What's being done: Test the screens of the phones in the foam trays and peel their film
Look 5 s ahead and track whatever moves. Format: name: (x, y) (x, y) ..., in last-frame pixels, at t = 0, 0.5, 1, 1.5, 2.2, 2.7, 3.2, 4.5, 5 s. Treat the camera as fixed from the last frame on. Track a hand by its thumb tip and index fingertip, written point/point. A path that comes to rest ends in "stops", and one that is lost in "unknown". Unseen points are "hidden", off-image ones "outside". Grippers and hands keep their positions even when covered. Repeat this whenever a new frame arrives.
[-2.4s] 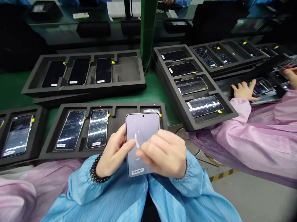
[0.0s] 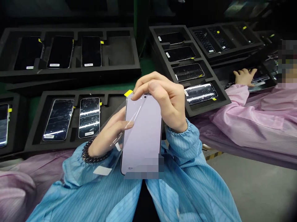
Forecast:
smartphone with pale lit screen: (142, 134) (139, 134) (131, 129) (132, 128) (130, 125) (111, 114) (120, 117) stops
clear protective film with yellow tab: (116, 131) (111, 132) (98, 124) (101, 123) (101, 116) (111, 114) (120, 117) stops
left hand: (137, 120)/(143, 105) (132, 121)/(143, 109) (122, 113)/(131, 98) (122, 114)/(130, 102) (121, 113)/(130, 101) (104, 108)/(110, 105) (89, 135)/(98, 122) (109, 150)/(111, 131) (109, 151)/(110, 131)
right hand: (146, 81)/(131, 100) (116, 74)/(109, 101) (135, 131)/(116, 102) (139, 119)/(114, 95) (141, 103)/(111, 94) unknown

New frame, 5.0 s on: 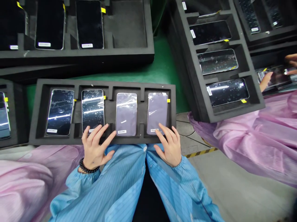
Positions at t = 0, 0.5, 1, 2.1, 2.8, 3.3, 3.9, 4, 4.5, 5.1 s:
clear protective film with yellow tab: (157, 113) (157, 113) (157, 113) (157, 113) (157, 113) (150, 117) (156, 114) stops
left hand: (114, 151)/(115, 132) (114, 150)/(116, 132) (114, 151)/(114, 133) (115, 140)/(117, 118) (112, 132)/(116, 116) (113, 129)/(116, 116) (115, 127)/(120, 115) stops
right hand: (156, 143)/(153, 130) (155, 142)/(152, 131) (156, 143)/(152, 132) (171, 103)/(169, 99) (164, 96)/(164, 97) (163, 104)/(167, 114) (166, 102)/(168, 108) (165, 101)/(166, 108) (162, 106)/(166, 108) (162, 106)/(164, 109)

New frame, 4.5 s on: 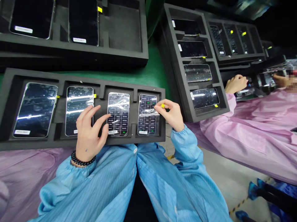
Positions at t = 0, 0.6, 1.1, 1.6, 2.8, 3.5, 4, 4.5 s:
left hand: (106, 124)/(111, 115) (107, 125)/(111, 115) (108, 125)/(113, 112) (118, 124)/(125, 108) (123, 129)/(128, 116) (121, 129)/(128, 116) (39, 104)/(10, 86) (44, 118)/(9, 112)
right hand: (154, 106)/(157, 109) (153, 107)/(155, 109) (164, 103)/(165, 100) (159, 124)/(157, 114) (158, 123)/(156, 114) (158, 123)/(154, 114) (156, 132)/(156, 121) (147, 111)/(141, 104)

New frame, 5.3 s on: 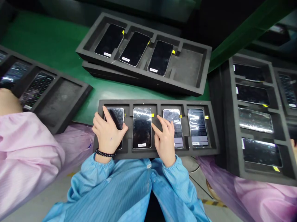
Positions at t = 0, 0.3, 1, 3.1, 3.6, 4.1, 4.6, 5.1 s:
left hand: (124, 122)/(103, 107) (124, 122)/(105, 107) (101, 150)/(112, 141) (110, 131)/(108, 113) (108, 132)/(106, 113) (106, 131)/(104, 112) (100, 124)/(96, 109) unknown
right hand: (160, 133)/(150, 125) (156, 132)/(149, 124) (147, 141)/(141, 138) unknown

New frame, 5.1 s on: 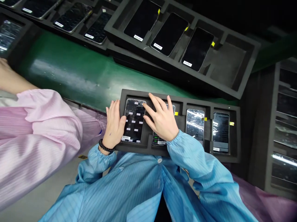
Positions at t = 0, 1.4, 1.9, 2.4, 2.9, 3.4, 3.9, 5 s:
right hand: (144, 116)/(142, 106) (129, 132)/(125, 121) (141, 144)/(137, 134) (129, 151)/(125, 141) (146, 148)/(141, 138) (146, 114)/(144, 106) (130, 111)/(129, 103) (143, 125)/(143, 117)

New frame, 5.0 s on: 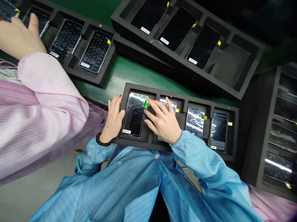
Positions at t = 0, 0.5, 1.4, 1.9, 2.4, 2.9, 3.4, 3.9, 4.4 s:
right hand: (145, 120)/(145, 112) (141, 146)/(139, 139) (126, 143)/(123, 135) (137, 122)/(134, 114) (130, 117)/(128, 108) (123, 145)/(121, 134) (143, 145)/(142, 140) (124, 144)/(122, 134) (124, 143)/(122, 132)

